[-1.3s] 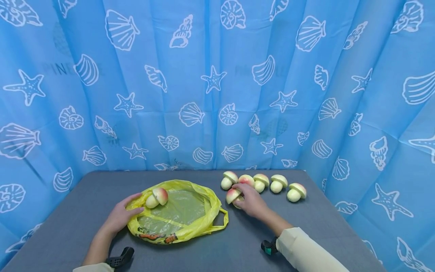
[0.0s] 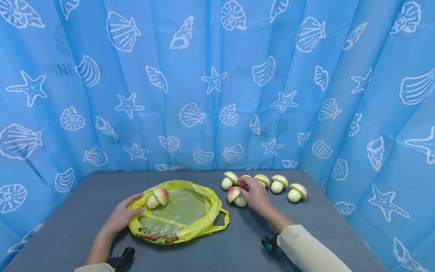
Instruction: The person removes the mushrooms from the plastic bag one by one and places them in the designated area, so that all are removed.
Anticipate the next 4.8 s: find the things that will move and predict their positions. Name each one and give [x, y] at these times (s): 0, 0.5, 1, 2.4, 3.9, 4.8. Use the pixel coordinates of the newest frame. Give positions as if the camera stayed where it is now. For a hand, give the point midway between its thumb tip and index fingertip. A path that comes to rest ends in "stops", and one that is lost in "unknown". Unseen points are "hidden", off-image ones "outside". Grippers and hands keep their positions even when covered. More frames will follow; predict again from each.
red-capped toy mushroom: [158, 198] [158, 198] [158, 198] [158, 198] [167, 210] [177, 208]
right hand: [243, 186] [234, 179] [219, 176] [168, 190] [167, 211] [177, 208]

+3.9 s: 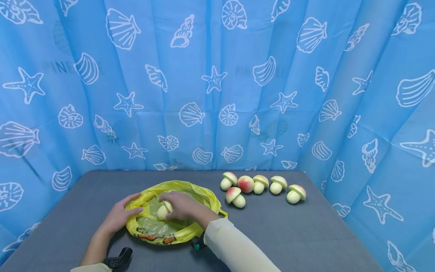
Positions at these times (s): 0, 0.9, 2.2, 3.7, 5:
red-capped toy mushroom: [165, 210] [175, 208] [221, 186] [257, 191] [258, 199]
right hand: [165, 211] [176, 209] [222, 185] [261, 190] [266, 193]

